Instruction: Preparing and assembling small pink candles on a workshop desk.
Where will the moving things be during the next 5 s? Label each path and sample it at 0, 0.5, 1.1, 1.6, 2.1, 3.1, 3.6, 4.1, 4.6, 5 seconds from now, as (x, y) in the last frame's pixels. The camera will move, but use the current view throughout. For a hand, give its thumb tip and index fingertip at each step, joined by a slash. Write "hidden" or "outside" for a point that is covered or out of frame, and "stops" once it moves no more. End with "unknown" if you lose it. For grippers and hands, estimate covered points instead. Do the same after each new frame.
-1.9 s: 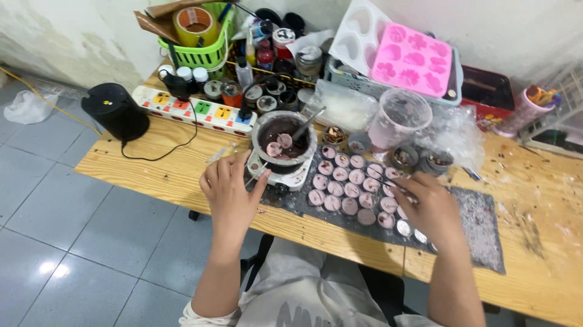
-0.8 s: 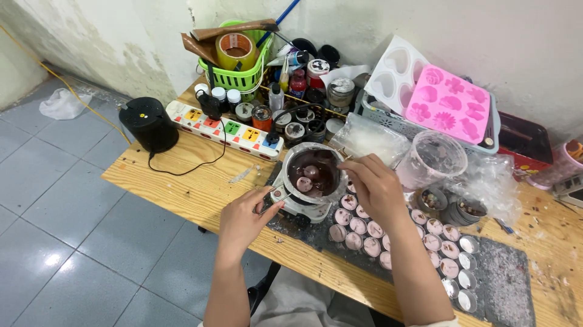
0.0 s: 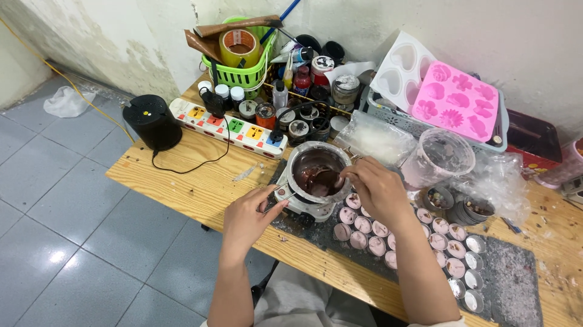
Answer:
metal spoon: (337, 180) (342, 173) (343, 167) (340, 173) (336, 179) (343, 172) (340, 167) (345, 160) (343, 168) (337, 171)
right hand: (350, 176)/(345, 172) (349, 177)/(347, 174) (355, 175)/(349, 168) (350, 177)/(344, 171) (346, 182)/(340, 176) (354, 165)/(349, 168) (370, 153)/(358, 156) (377, 155)/(367, 156) (355, 174)/(351, 169) (366, 158)/(355, 160)

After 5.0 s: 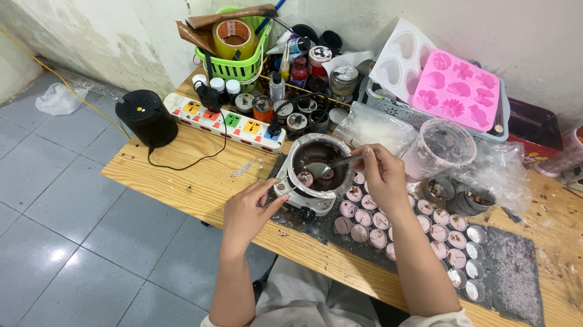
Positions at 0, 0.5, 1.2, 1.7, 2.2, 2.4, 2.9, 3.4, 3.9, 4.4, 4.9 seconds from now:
metal spoon: (337, 163) (341, 171) (339, 165) (340, 169) (343, 172) (334, 163) (334, 165) (343, 159) (342, 175) (339, 175) (345, 186)
right hand: (366, 150)/(355, 152) (353, 172)/(349, 169) (366, 149)/(356, 153) (359, 164)/(353, 164) (354, 168)/(351, 166) (343, 169)/(337, 163) (347, 168)/(341, 163) (357, 158)/(353, 159) (360, 167)/(354, 169) (367, 168)/(354, 169) (377, 188)/(365, 189)

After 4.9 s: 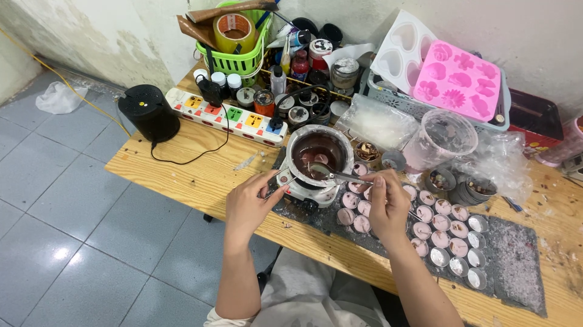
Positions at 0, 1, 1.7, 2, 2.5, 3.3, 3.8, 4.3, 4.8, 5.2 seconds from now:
right hand: (377, 178)/(365, 179) (380, 188)/(366, 186) (380, 188)/(367, 188) (387, 181)/(371, 179) (381, 187)/(366, 186) (379, 195)/(366, 196) (400, 178)/(380, 178) (388, 193)/(371, 190) (397, 174)/(379, 174) (400, 168)/(380, 169)

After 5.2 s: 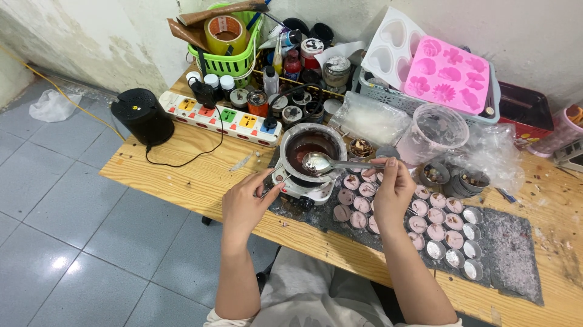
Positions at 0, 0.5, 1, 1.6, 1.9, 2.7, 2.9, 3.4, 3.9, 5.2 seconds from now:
metal spoon: (344, 164) (371, 164) (372, 162) (465, 201) (552, 255) (430, 179) (355, 174) (340, 159) (337, 158) (324, 149)
right hand: (392, 160)/(373, 163) (424, 167)/(405, 167) (418, 169)/(401, 166) (520, 231)/(503, 223) outside/(581, 295) (478, 212)/(466, 203) (382, 186)/(376, 182) (359, 157)/(354, 156) (370, 148)/(358, 150) (335, 151)/(332, 147)

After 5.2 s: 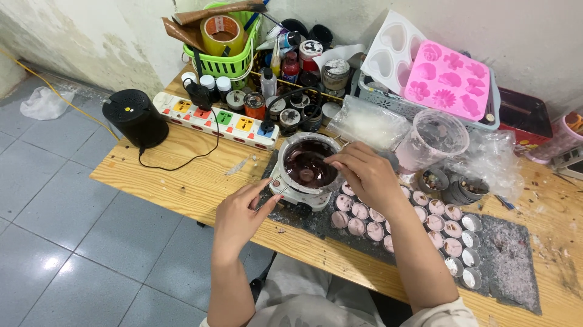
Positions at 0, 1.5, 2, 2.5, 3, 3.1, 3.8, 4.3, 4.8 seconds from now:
metal spoon: (324, 162) (330, 168) (337, 161) (335, 157) (335, 158) (337, 157) (335, 161) (340, 152) (340, 162)
right hand: (336, 164)/(333, 160) (342, 167)/(339, 164) (348, 160)/(346, 156) (357, 142)/(347, 148) (348, 161)/(344, 157) (351, 160)/(347, 156) (357, 142)/(344, 150) (368, 141)/(357, 143) (350, 155)/(345, 157)

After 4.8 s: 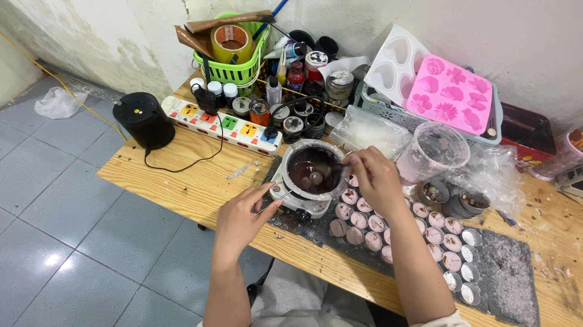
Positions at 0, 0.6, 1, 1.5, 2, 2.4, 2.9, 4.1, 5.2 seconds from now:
metal spoon: (339, 167) (338, 161) (338, 161) (328, 170) (323, 177) (324, 172) (330, 173) (339, 170) (339, 170)
metal tweezers: hidden hidden hidden hidden hidden hidden hidden (418, 201) (491, 260)
right hand: (349, 160)/(345, 162) (365, 147)/(353, 153) (350, 160)/(346, 159) (336, 174)/(333, 170) (337, 179)/(333, 176) (335, 177)/(332, 172) (347, 163)/(341, 163) (421, 209)/(420, 200) (494, 256)/(505, 256)

